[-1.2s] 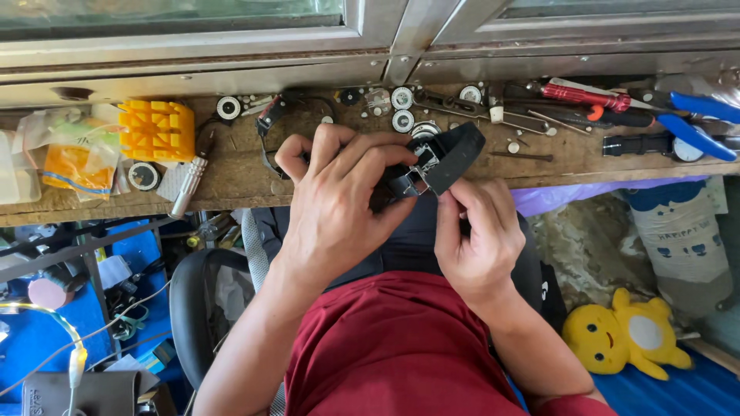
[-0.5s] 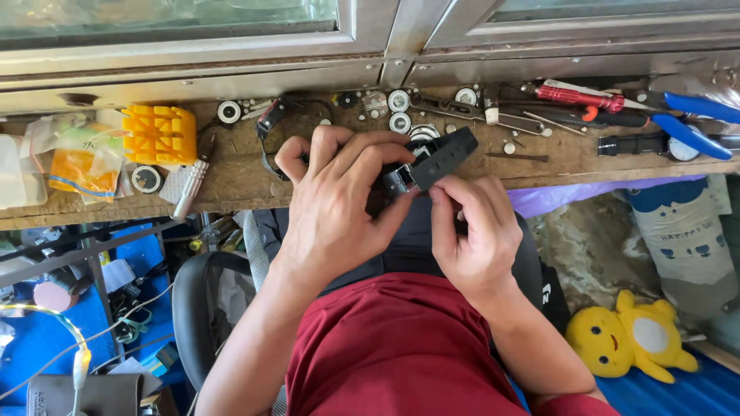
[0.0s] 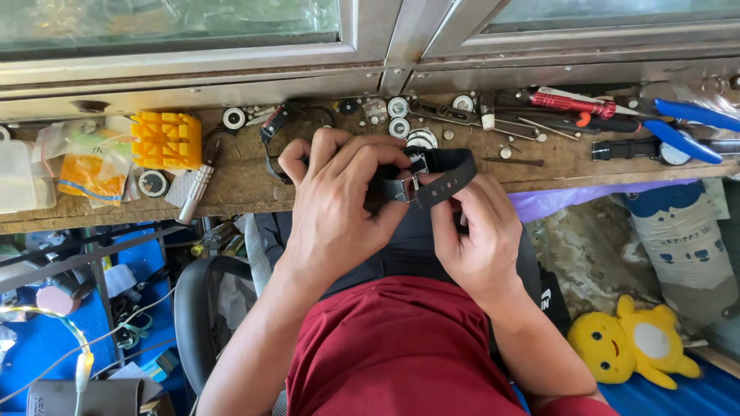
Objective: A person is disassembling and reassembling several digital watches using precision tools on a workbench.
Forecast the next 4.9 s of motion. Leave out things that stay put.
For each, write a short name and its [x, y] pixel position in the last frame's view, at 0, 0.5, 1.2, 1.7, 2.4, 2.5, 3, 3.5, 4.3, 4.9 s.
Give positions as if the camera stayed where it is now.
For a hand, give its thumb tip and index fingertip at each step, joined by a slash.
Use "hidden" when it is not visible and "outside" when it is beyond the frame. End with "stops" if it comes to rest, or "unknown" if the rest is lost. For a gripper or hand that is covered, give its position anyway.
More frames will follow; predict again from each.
black digital watch with open back: [416, 168] [412, 164] [408, 164] [406, 160] [429, 184] [433, 187] [533, 203] hidden hidden hidden
black watch with red accents: [276, 121] [276, 121] [276, 121] [276, 121] [276, 121] [276, 121] [276, 121] [276, 121] [276, 121] [281, 137]
small black precision screwdriver: hidden hidden [472, 213] [483, 192] [487, 153] [498, 147] [717, 115] hidden [616, 31] [451, 146]
left hand: [392, 186]/[398, 168] [396, 178]/[397, 166] [387, 177]/[393, 166] [388, 181]/[393, 155] [403, 148]/[413, 134] [402, 150]/[423, 127] [351, 173]/[363, 159] [381, 186]/[395, 182] [363, 173]/[371, 156] [253, 148]/[238, 113]
right hand: [439, 186]/[425, 185] [442, 186]/[426, 179] [444, 178]/[436, 174] [472, 185]/[460, 177] [472, 146]/[452, 136] [486, 142]/[461, 132] [682, 138]/[618, 141] unknown

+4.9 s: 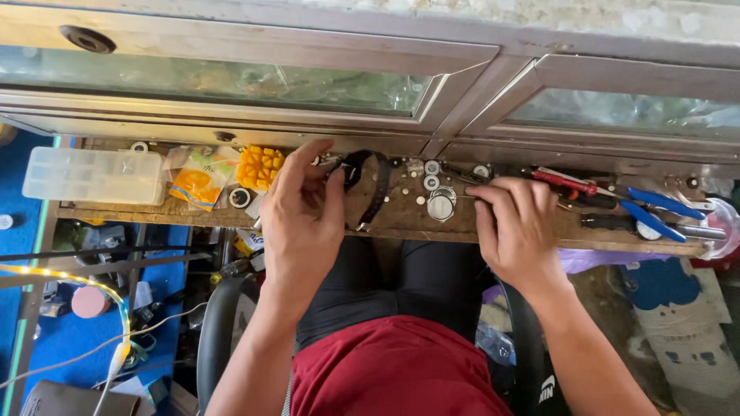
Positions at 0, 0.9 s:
black watch with red accents: [349, 173] [359, 214]
small black precision screwdriver: [472, 198] [438, 228]
left hand: [336, 175]/[332, 151] [343, 213]/[351, 205]
right hand: [480, 203]/[477, 189] [458, 221]/[451, 222]

